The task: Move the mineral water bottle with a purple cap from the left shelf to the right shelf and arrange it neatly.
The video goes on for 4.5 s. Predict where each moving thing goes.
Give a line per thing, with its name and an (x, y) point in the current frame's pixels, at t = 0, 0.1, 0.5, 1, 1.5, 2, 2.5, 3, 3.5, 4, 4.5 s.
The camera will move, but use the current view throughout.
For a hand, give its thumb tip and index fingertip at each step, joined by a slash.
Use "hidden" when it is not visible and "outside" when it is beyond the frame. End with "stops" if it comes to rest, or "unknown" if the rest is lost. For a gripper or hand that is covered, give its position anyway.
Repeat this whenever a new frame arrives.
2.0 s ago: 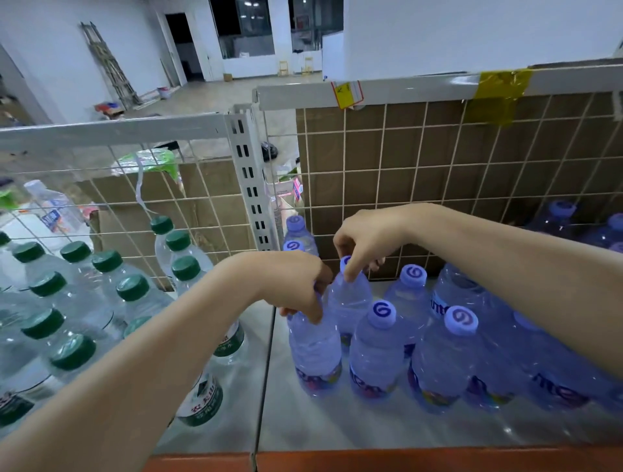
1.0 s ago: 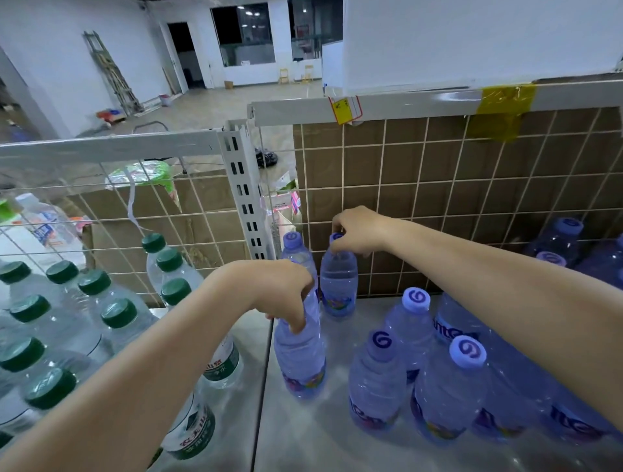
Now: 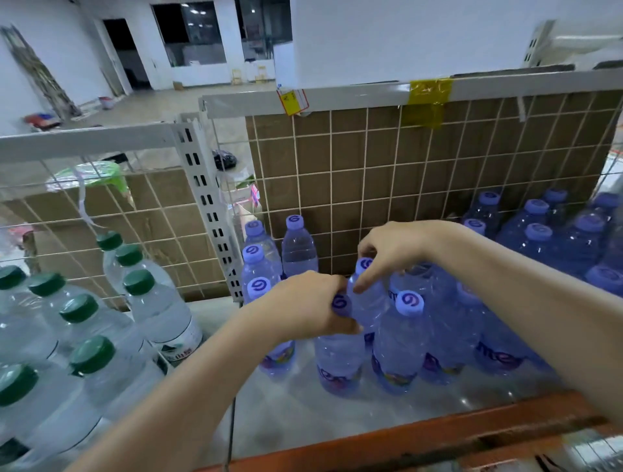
purple-capped water bottle: (340, 350) (341, 352) (336, 340) (319, 317) (315, 322) (317, 322) (323, 311) stops
purple-capped water bottle: (368, 300) (369, 301) (358, 292) (314, 252) (301, 252) (299, 260) stops
purple-capped water bottle: (401, 343) (401, 343) (401, 343) (401, 343) (401, 343) (401, 343) (399, 347) (390, 330) (358, 283) (349, 275) (354, 271)
purple-capped water bottle: (411, 280) (411, 280) (411, 280) (411, 280) (411, 280) (411, 280) (411, 280) (398, 256) (345, 224) (339, 222) (338, 221)
left hand: (363, 325)/(345, 301) (364, 326)/(345, 306) (357, 301)/(332, 287) (329, 285)/(319, 264) (327, 292)/(323, 272) (325, 291)/(325, 277) (421, 316)/(405, 281) (410, 298)/(397, 276) (362, 254)/(355, 247) (350, 248)/(344, 240) (356, 244)/(351, 231)
right hand: (349, 288)/(367, 273) (357, 293)/(368, 275) (339, 270)/(353, 260) (296, 255)/(306, 241) (291, 258)/(291, 246) (325, 247)/(325, 241) (389, 230)/(391, 220) (384, 246)/(397, 236) (337, 229)/(333, 220) (331, 226)/(323, 216) (337, 222)/(326, 210)

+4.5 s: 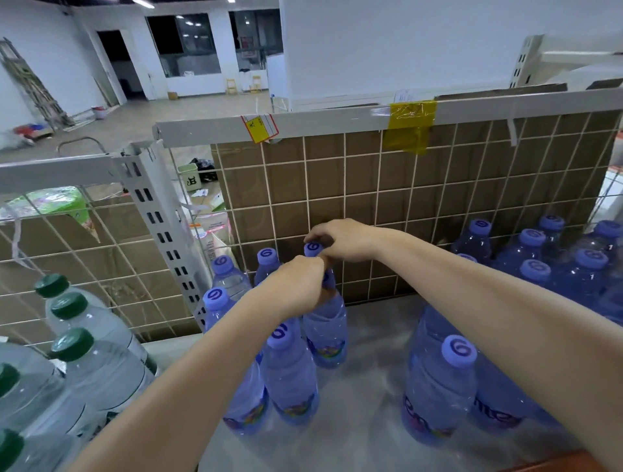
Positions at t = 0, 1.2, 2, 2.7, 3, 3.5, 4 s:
purple-capped water bottle: (326, 326) (328, 289) stops
purple-capped water bottle: (440, 389) (444, 391) (364, 376) (360, 373) (358, 372) (354, 368) (355, 368)
purple-capped water bottle: (430, 331) (492, 350) (434, 373) (414, 351) (384, 300) (357, 276) (360, 271)
left hand: (334, 283)/(330, 266) (475, 413)/(451, 336) (389, 377)/(357, 338) (379, 333)/(345, 311) (368, 311)/(354, 299) (370, 323)/(357, 314) (379, 310)/(367, 299)
right hand: (315, 256)/(303, 242) (437, 329)/(438, 303) (402, 350)/(416, 320) (392, 350)/(402, 330) (368, 302)/(382, 274) (339, 282)/(359, 254) (354, 270)/(369, 252)

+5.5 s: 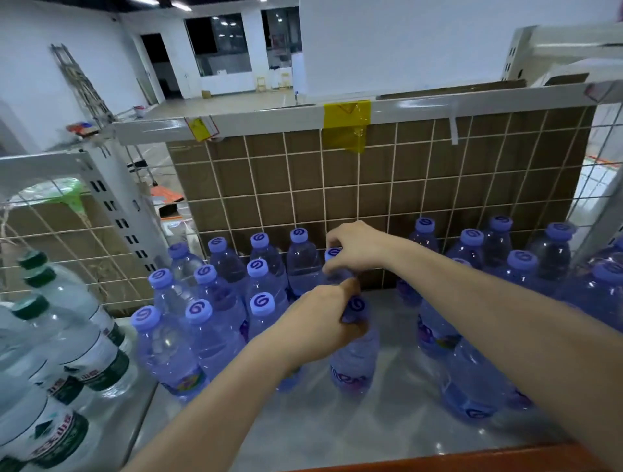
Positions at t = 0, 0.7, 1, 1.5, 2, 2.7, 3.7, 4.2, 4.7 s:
purple-capped water bottle: (354, 348) (318, 339) (313, 338) (311, 343) (329, 328) stops
purple-capped water bottle: (336, 272) (300, 265) (300, 264) (305, 271) stops
purple-capped water bottle: (438, 326) (438, 326) (438, 326) (438, 326) (438, 326) (454, 299) (359, 289) (353, 291) (356, 257)
purple-capped water bottle: (422, 238) (422, 238) (422, 238) (422, 238) (422, 238) (413, 238) (346, 237) (340, 235) (340, 239)
left hand: (367, 319)/(358, 301) (324, 307)/(334, 275) (317, 305)/(327, 287) (324, 311)/(320, 296) (425, 282)/(415, 263) (441, 274)/(434, 249) (362, 262)/(356, 247) (361, 263)/(352, 248) (397, 246)/(380, 229)
right hand: (323, 270)/(335, 260) (286, 268)/(306, 263) (288, 260)/(305, 264) (311, 243)/(318, 253) (420, 211)/(419, 215) (399, 244)/(405, 229) (341, 235)/(340, 232) (330, 232)/(336, 234) (366, 213)/(365, 215)

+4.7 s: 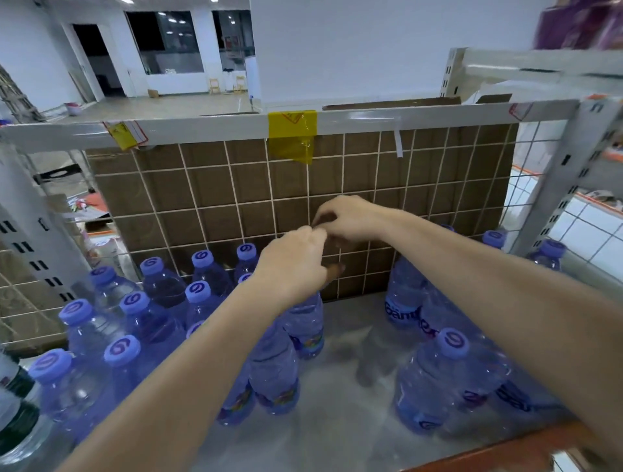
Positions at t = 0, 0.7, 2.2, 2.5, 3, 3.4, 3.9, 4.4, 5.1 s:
purple-capped water bottle: (431, 381) (429, 387) (324, 353) (324, 352) (325, 353) (325, 358) (355, 370) stops
purple-capped water bottle: (406, 290) (418, 280) (353, 283) (336, 275) (334, 275) (333, 274) (332, 254) stops
purple-capped water bottle: (482, 375) (482, 375) (482, 375) (482, 375) (482, 375) (482, 375) (482, 375) (494, 375) (406, 346)
purple-capped water bottle: (438, 316) (438, 316) (438, 316) (438, 316) (438, 316) (438, 316) (438, 316) (493, 288) (397, 271)
left hand: (347, 261)/(330, 243) (470, 361)/(460, 324) (325, 322)/(325, 304) (326, 327)/(336, 305) (335, 324)/(335, 304) (345, 317)/(329, 299) (429, 306)/(411, 298) (528, 341)/(519, 299) (416, 313)/(416, 291)
right hand: (317, 226)/(316, 228) (406, 247)/(406, 233) (344, 258)/(348, 245) (325, 252)/(324, 240) (325, 253)/(322, 238) (328, 252)/(319, 233) (393, 246)/(390, 245) (451, 285)/(459, 273) (371, 275)/(377, 265)

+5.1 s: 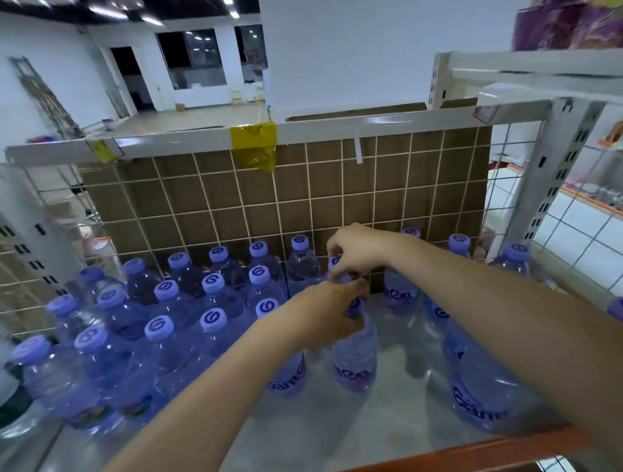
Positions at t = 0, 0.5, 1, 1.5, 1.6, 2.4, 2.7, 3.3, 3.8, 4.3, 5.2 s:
purple-capped water bottle: (354, 346) (325, 343) (326, 343) (329, 348) stops
purple-capped water bottle: (339, 272) (307, 267) (306, 273) stops
purple-capped water bottle: (402, 282) (402, 282) (402, 282) (402, 282) (402, 282) (407, 274) (399, 278) (359, 295) (356, 297) (355, 299) (361, 278)
purple-capped water bottle: (446, 282) (446, 282) (446, 282) (446, 282) (446, 282) (471, 270) (460, 269) (386, 258) (358, 241) (342, 237) (342, 250)
left hand: (362, 313)/(367, 293) (330, 311)/(337, 292) (339, 309)/(339, 266) (375, 269)/(356, 261) (392, 259)/(372, 253) (415, 246)/(410, 238) (403, 247)/(395, 243) (368, 260)/(355, 252) (369, 266)/(349, 246) (367, 264)/(347, 246) (494, 290)/(472, 281)
right hand: (328, 277)/(336, 267) (296, 275)/(308, 269) (286, 270)/(305, 269) (368, 226)/(375, 230) (398, 229)/(404, 231) (445, 254)/(449, 243) (436, 249)/(436, 243) (365, 237)/(365, 229) (338, 240)/(338, 234) (332, 242)/(332, 239) (448, 247)/(450, 249)

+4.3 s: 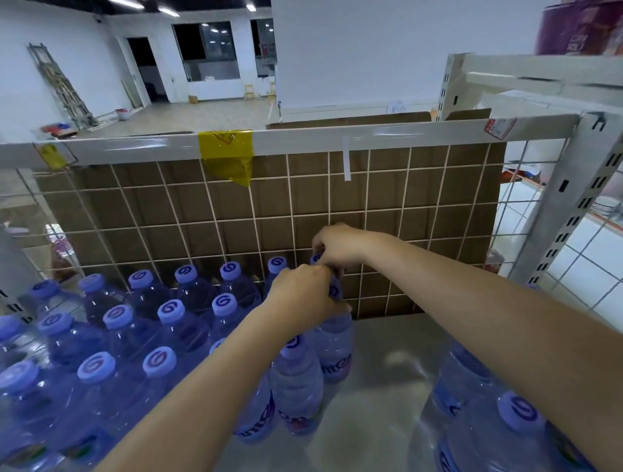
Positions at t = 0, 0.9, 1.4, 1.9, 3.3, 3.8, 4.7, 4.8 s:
purple-capped water bottle: (332, 339) (333, 323) stops
purple-capped water bottle: (492, 438) (492, 438) (481, 445) (442, 446) (348, 381) stops
purple-capped water bottle: (465, 380) (465, 380) (485, 335) (424, 335) (442, 377) (385, 292) (364, 277) (364, 277)
purple-capped water bottle: (524, 345) (524, 345) (524, 345) (524, 345) (516, 354) (460, 361) (379, 331) (378, 333)
left hand: (350, 298)/(329, 273) (495, 355)/(469, 336) (547, 438)/(530, 393) (492, 430)/(487, 395) (461, 324)/(443, 313) (394, 256)/(388, 251) (368, 267)/(379, 261) (367, 266)/(380, 261)
right hand: (314, 266)/(315, 262) (444, 289)/(446, 291) (475, 341)/(477, 330) (413, 338)/(427, 332) (500, 309)/(514, 298) (443, 312)/(457, 302) (364, 285)/(374, 279) (364, 288)/(372, 279)

